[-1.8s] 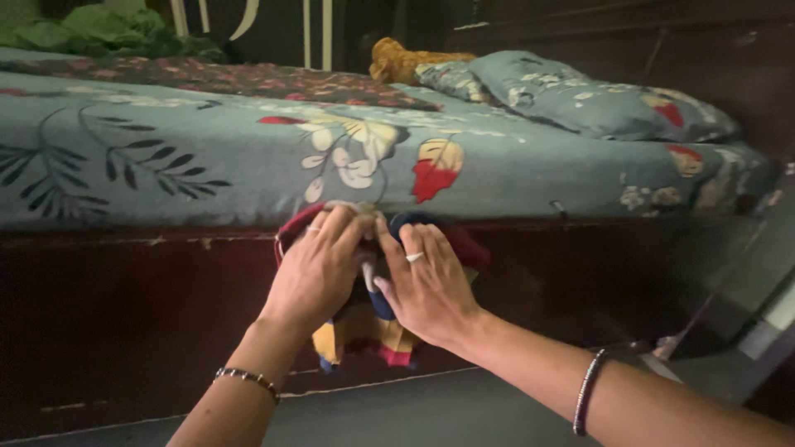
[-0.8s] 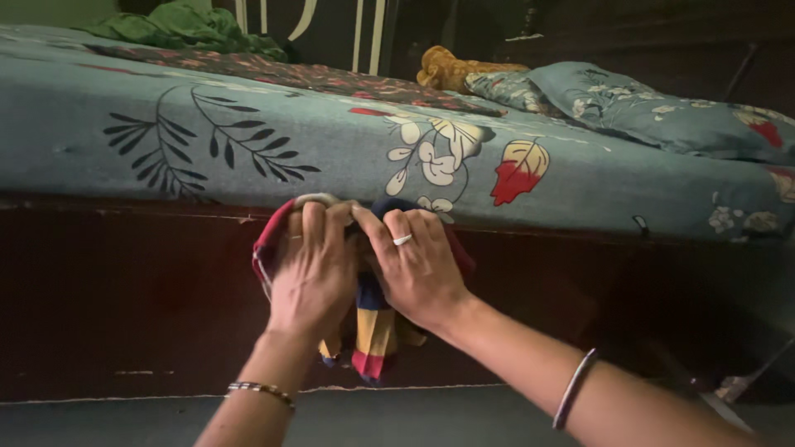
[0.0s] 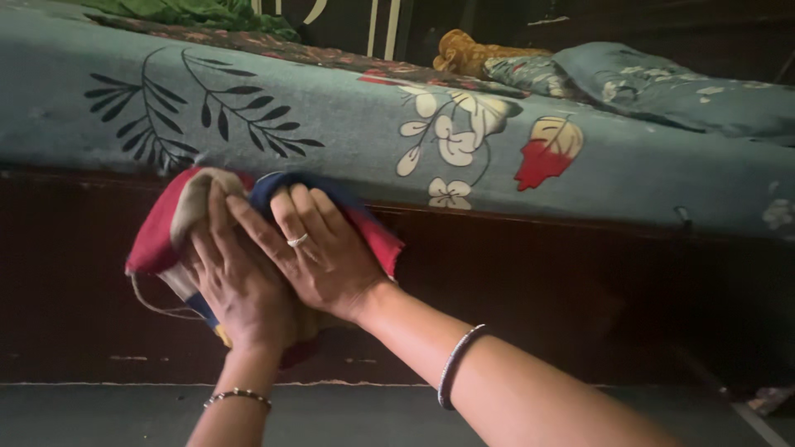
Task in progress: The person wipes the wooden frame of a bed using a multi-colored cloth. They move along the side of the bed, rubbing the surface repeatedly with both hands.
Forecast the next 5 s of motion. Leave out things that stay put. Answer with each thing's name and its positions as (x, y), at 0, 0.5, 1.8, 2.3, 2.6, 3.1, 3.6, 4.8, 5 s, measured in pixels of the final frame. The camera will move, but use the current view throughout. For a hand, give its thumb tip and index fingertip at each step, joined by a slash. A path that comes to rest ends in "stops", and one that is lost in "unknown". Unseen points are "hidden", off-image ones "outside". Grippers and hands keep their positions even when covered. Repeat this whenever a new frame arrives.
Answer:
multi-colored cloth: (255, 248) (309, 320) (133, 276) (79, 352) (150, 399) (268, 349) (149, 258) (267, 342) (308, 300)
left hand: (260, 232)/(214, 189) (306, 327)/(246, 296) (128, 255)/(35, 233) (110, 350)/(69, 324) (176, 392)/(118, 387) (275, 347)/(213, 343) (171, 230)/(94, 207) (278, 332)/(224, 337) (326, 283)/(262, 279)
right hand: (276, 244)/(244, 198) (333, 311)/(268, 301) (138, 261)/(64, 237) (75, 341)/(37, 313) (126, 399)/(119, 377) (305, 309)/(253, 309) (187, 249)/(115, 215) (283, 333)/(241, 329) (337, 290)/(289, 274)

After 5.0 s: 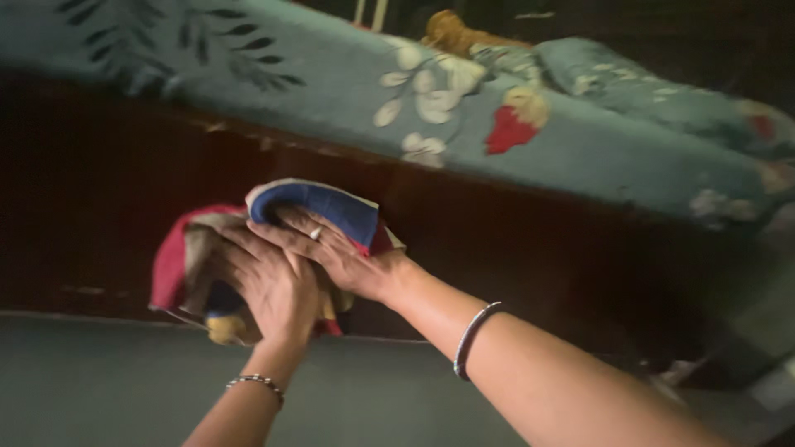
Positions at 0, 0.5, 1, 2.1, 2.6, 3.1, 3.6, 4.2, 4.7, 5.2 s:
multi-colored cloth: (276, 256) (121, 188) outside (298, 230) (270, 346) (235, 221) (241, 327) (125, 254) (264, 371) (384, 265)
left hand: (297, 242)/(228, 230) (169, 164)/(113, 99) outside (307, 222)/(294, 172) (271, 346)/(248, 307) (226, 198)/(180, 144) (215, 302)/(188, 273) (87, 222)/(38, 201) (237, 355)/(210, 339) (361, 247)/(341, 213)
right hand: (308, 248)/(257, 223) (203, 173)/(144, 124) outside (343, 223)/(337, 171) (295, 354)/(272, 327) (273, 210)/(240, 167) (259, 334)/(216, 298) (147, 247)/(87, 211) (283, 377)/(242, 353) (406, 251)/(377, 228)

